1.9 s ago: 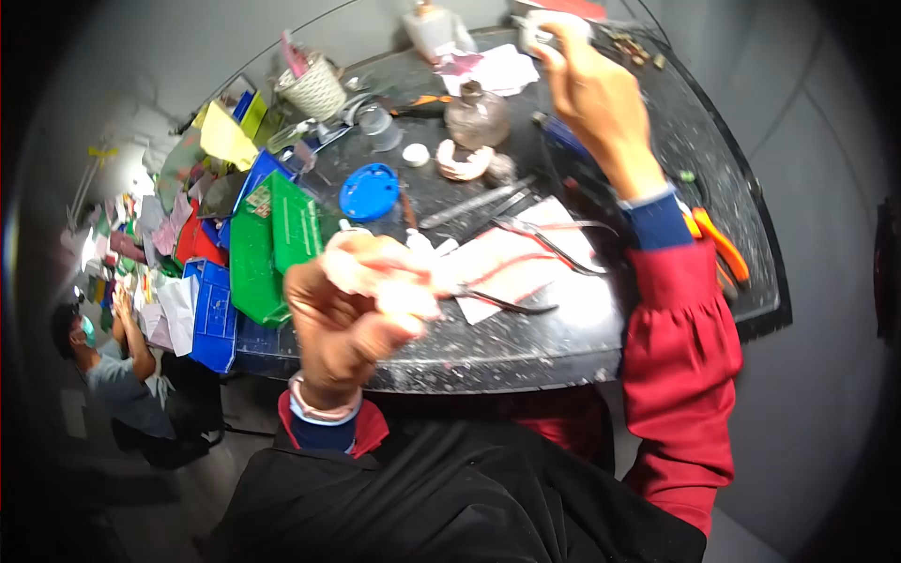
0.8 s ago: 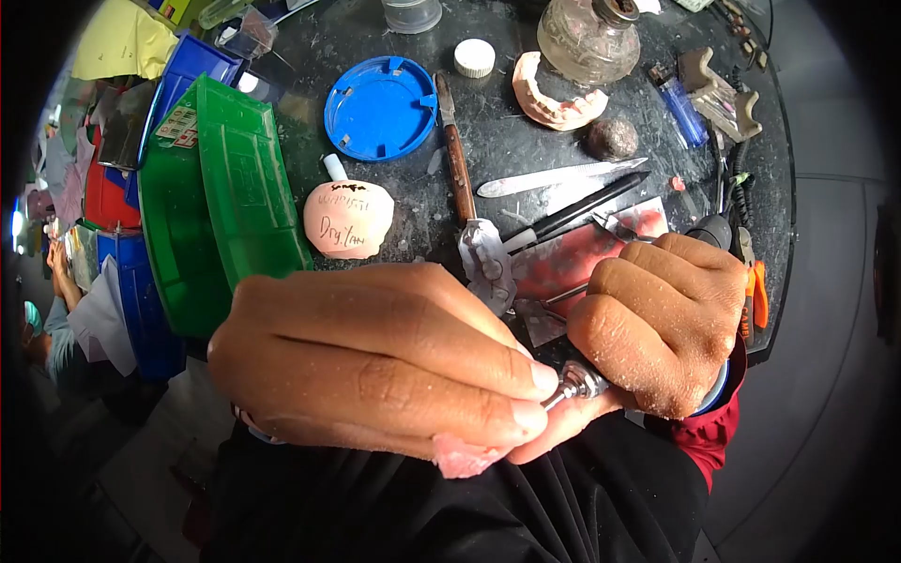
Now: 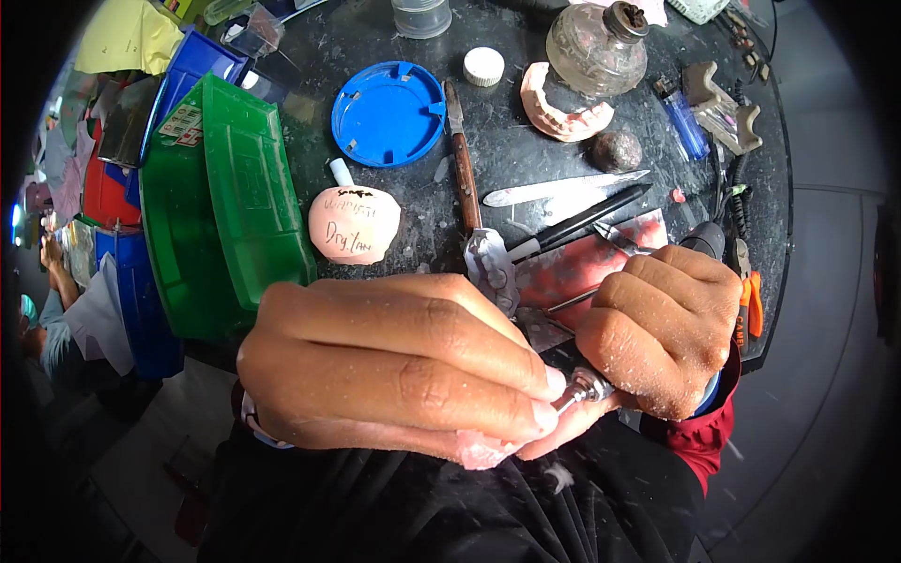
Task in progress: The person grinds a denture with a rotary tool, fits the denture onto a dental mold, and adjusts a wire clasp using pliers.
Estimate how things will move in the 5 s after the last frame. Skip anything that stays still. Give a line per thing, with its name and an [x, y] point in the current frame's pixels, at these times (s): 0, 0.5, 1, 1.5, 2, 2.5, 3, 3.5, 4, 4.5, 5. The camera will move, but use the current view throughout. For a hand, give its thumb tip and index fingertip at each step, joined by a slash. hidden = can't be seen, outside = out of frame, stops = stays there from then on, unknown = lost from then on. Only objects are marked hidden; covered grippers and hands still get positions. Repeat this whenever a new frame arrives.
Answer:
pink partial denture: [484, 449] [485, 447] [486, 450] [482, 449] [484, 448] [484, 441] [459, 311] [442, 367] [443, 337] [466, 331] [472, 315]
rotary grinding handpiece: [625, 349] [622, 347] [626, 348] [623, 346] [623, 344] [616, 345] [749, 228] [738, 78] [731, 104] stops
left hand: [526, 413]/[515, 412] [524, 407]/[518, 409] [527, 427]/[520, 410] [533, 429]/[525, 412] [525, 413]/[519, 407] [524, 414]/[523, 405] [481, 344]/[434, 313] [434, 400]/[407, 363] [405, 353]/[415, 346] [422, 336]/[444, 323] [437, 354]/[451, 315]
right hand: [566, 379]/[598, 324] [581, 373]/[589, 315] [578, 370]/[589, 321] [575, 374]/[587, 322] [574, 372]/[589, 320] [518, 403]/[582, 326] [745, 323]/[774, 188] [722, 57]/[737, 53] [752, 129]/[761, 98] [505, 373]/[504, 310] [505, 346]/[487, 315]

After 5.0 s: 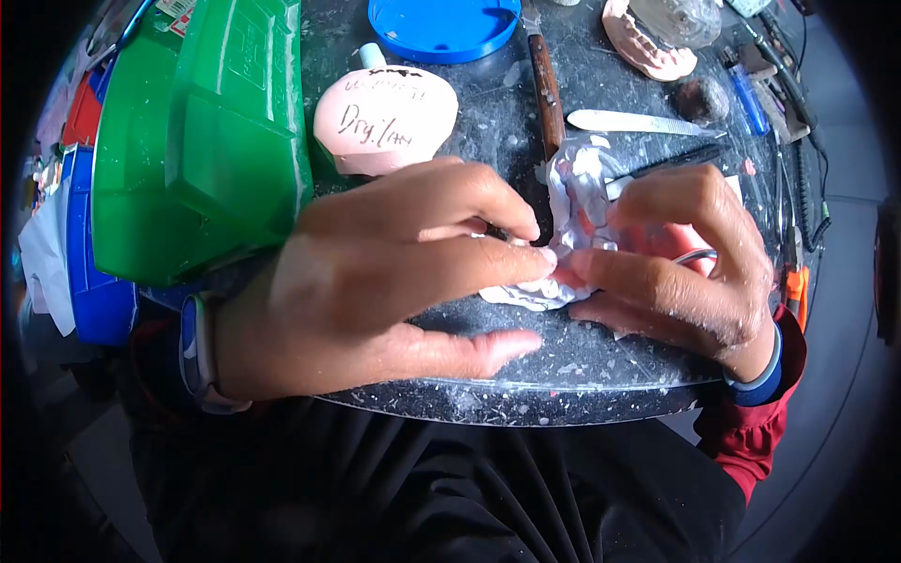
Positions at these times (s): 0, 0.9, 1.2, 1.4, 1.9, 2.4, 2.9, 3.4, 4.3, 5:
pink partial denture: [563, 270] [585, 266] [598, 319] [585, 329] [630, 343] [611, 344] [603, 334] [597, 330] [639, 308] [624, 287]
white plaster dental mold: [577, 225] [602, 268] [600, 298] [596, 306] [616, 283] [583, 259] [583, 264] [582, 278] [612, 254] [585, 237]
left hand: [501, 334]/[541, 262] [559, 377]/[596, 252] [586, 363]/[636, 333] [574, 365]/[608, 323] [494, 536]/[588, 19] [539, 493]/[585, 77] [539, 465]/[595, 79] [543, 421]/[652, 86] [545, 530]/[561, 86] [520, 366]/outside
right hand: [594, 325]/[590, 269] [624, 328]/[651, 251] [641, 350]/[677, 269] [642, 362]/[667, 262] [645, 355]/[684, 288] [638, 447]/[641, 305] [596, 444]/[587, 375] [586, 406]/[595, 355] [623, 375]/[660, 347] [683, 227]/[687, 209]

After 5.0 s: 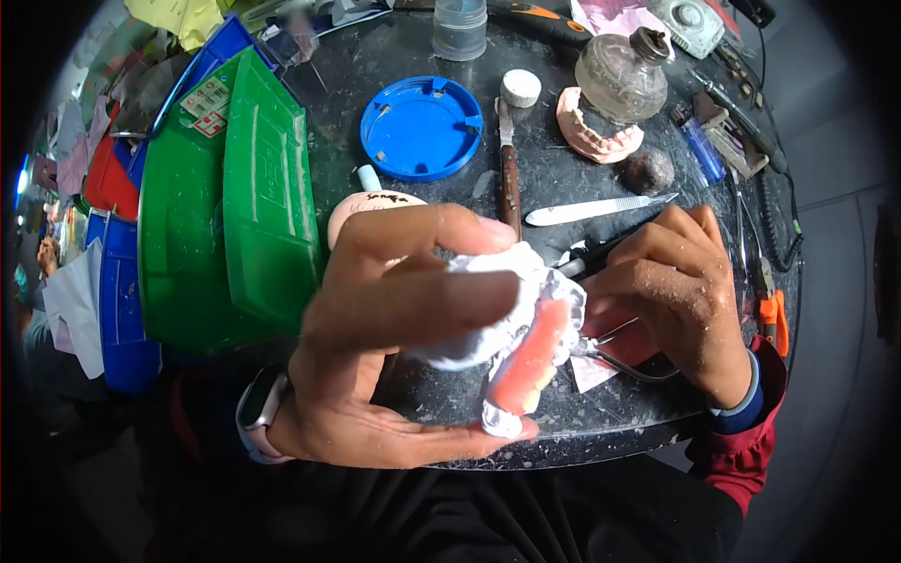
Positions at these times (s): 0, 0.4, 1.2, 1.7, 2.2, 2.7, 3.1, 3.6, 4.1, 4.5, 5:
pink partial denture: [532, 360] [529, 410] hidden hidden [637, 355] [632, 343] [671, 352] [614, 361] [608, 351] [604, 364] [644, 335]
white plaster dental mold: [521, 324] [513, 372] [504, 339] [508, 343] [511, 368] [511, 378] [496, 333] [505, 409] [497, 438] [507, 403] [511, 407]
left hand: [488, 417]/[497, 247] [516, 439]/[555, 325] [522, 425]/[553, 344] [532, 410]/[563, 370] [520, 467]/[588, 370] [512, 470]/[583, 363] [496, 439]/[494, 243] [507, 492]/[583, 395] [501, 485]/[556, 383] [498, 484]/[574, 386] [514, 486]/[513, 327]
right hand: [621, 296]/[620, 282] [571, 395]/[555, 350] [552, 408]/[530, 400] [543, 408]/[530, 401] [610, 397]/[641, 319] [616, 398]/[636, 313] [652, 393]/[710, 323] [601, 404]/[602, 330] [614, 406]/[614, 330] [577, 410]/[600, 340] [635, 402]/[662, 315]

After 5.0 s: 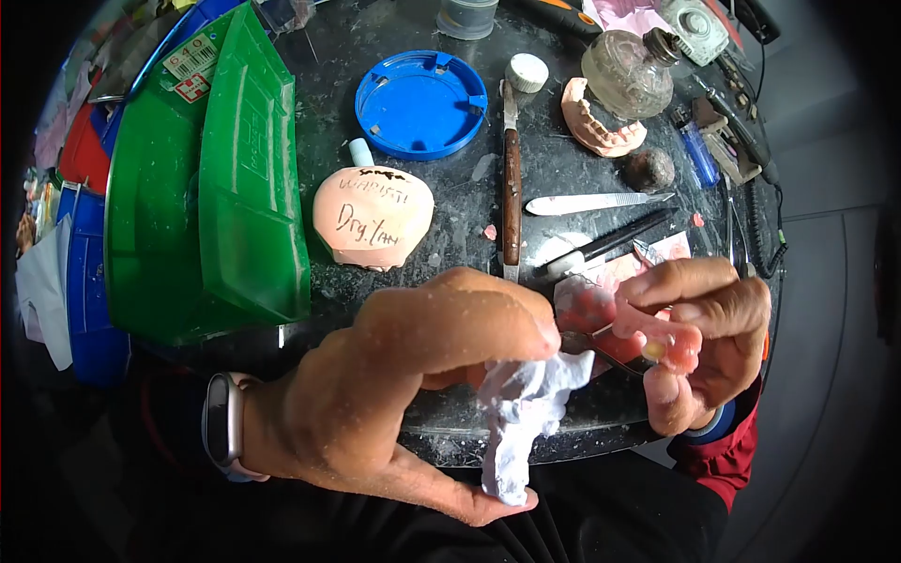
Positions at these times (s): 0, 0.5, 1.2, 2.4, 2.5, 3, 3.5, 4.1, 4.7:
pink partial denture: [659, 335] [558, 434] hidden [567, 369] [567, 364] [562, 363] [536, 361] [539, 405] [526, 400]
white plaster dental mold: [521, 408] [535, 392] [554, 408] [521, 335] [525, 333] [523, 339] [512, 346] [464, 425] [464, 395]
left hand: [514, 486]/[547, 326] [512, 469]/[535, 319] [570, 454]/[500, 543] [474, 362]/[512, 271] [476, 363]/[509, 275] [491, 394]/[510, 293] [511, 381]/[523, 308] [525, 389]/[525, 386] [519, 393]/[535, 365]
right hand: [646, 402]/[678, 316] [536, 435]/[557, 429] [589, 417]/[571, 261] [560, 419]/[551, 282] [563, 412]/[553, 282] [555, 407]/[559, 283] [536, 410]/[551, 287] [549, 438]/[544, 393] [550, 437]/[545, 398]

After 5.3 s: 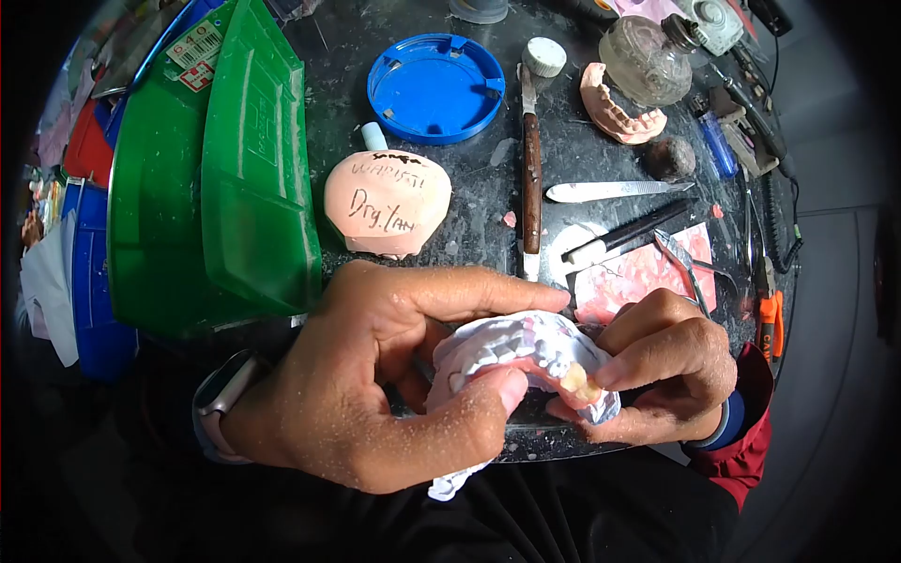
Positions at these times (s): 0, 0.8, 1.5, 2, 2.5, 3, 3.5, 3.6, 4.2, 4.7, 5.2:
pink partial denture: [560, 380] [589, 356] [740, 257] [678, 268] [597, 366] outside [275, 515] [312, 548] outside outside outside
white plaster dental mold: [507, 355] [533, 350] [532, 340] [519, 339] [506, 333] stops
flat metal scalpel: [618, 189] [618, 189] [618, 189] [618, 189] [618, 189] [618, 189] [618, 189] [618, 189] [596, 173] [805, 456] [595, 540]
left hand: [487, 398]/[535, 300] [515, 477]/[580, 271] [512, 490]/[557, 261] [480, 435]/[551, 289] [539, 484]/[568, 329] outside/[435, 492] outside/[195, 362] outside/[284, 467] outside outside outside
right hand: [576, 420]/[592, 371] [585, 375]/[629, 329] [792, 283]/[680, 274] [744, 295]/[656, 300] [685, 367]/[591, 351] [755, 277]/[757, 264] [768, 243]/[773, 239] [756, 229]/[763, 231] [678, 197]/[659, 162] [804, 503]/[824, 463] outside

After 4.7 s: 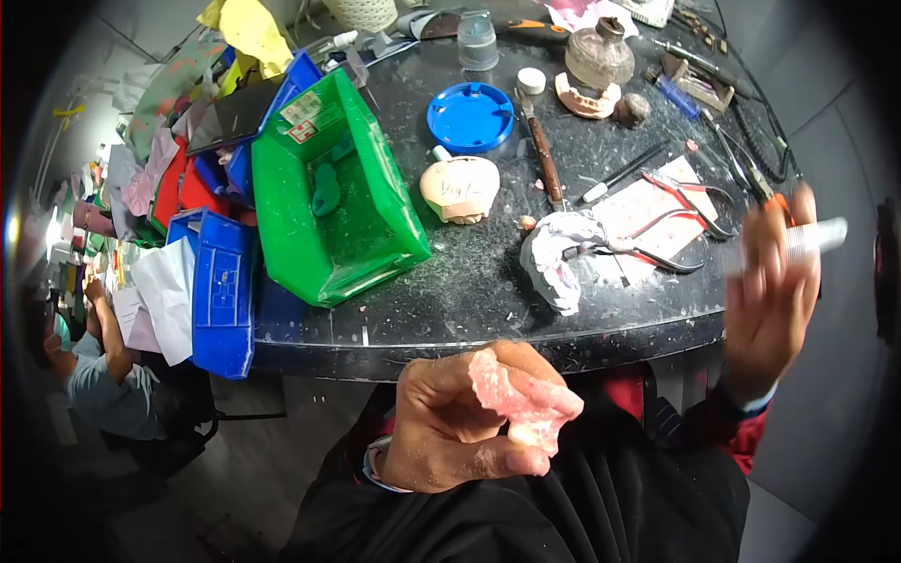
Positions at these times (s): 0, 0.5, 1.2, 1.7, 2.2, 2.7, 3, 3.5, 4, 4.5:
pink partial denture: [521, 405] [575, 367] [593, 346] [593, 354] [582, 352] [583, 344] [579, 347] [581, 336] [578, 342] [586, 337]
flat metal scalpel: [795, 243] [667, 394] [671, 354] [673, 373] [665, 362] [669, 376] [665, 367] [669, 371] [668, 371] [662, 365]
left hand: [529, 479]/[539, 401] [589, 438]/[592, 355] [611, 401]/[587, 311] [608, 398]/[604, 361] [605, 393]/[604, 351] [609, 393]/[580, 318] [609, 394]/[586, 340] [607, 387]/[570, 299] [575, 389]/[572, 330] [578, 390]/[577, 314]
right hand: [803, 254]/[798, 221] [635, 419]/[661, 390] [665, 360]/[669, 342] [655, 380]/[670, 358] [642, 367]/[642, 353] [646, 383]/[661, 361] [639, 371]/[640, 359] [636, 375]/[643, 356] [665, 369]/[663, 353] [661, 365]/[655, 350]

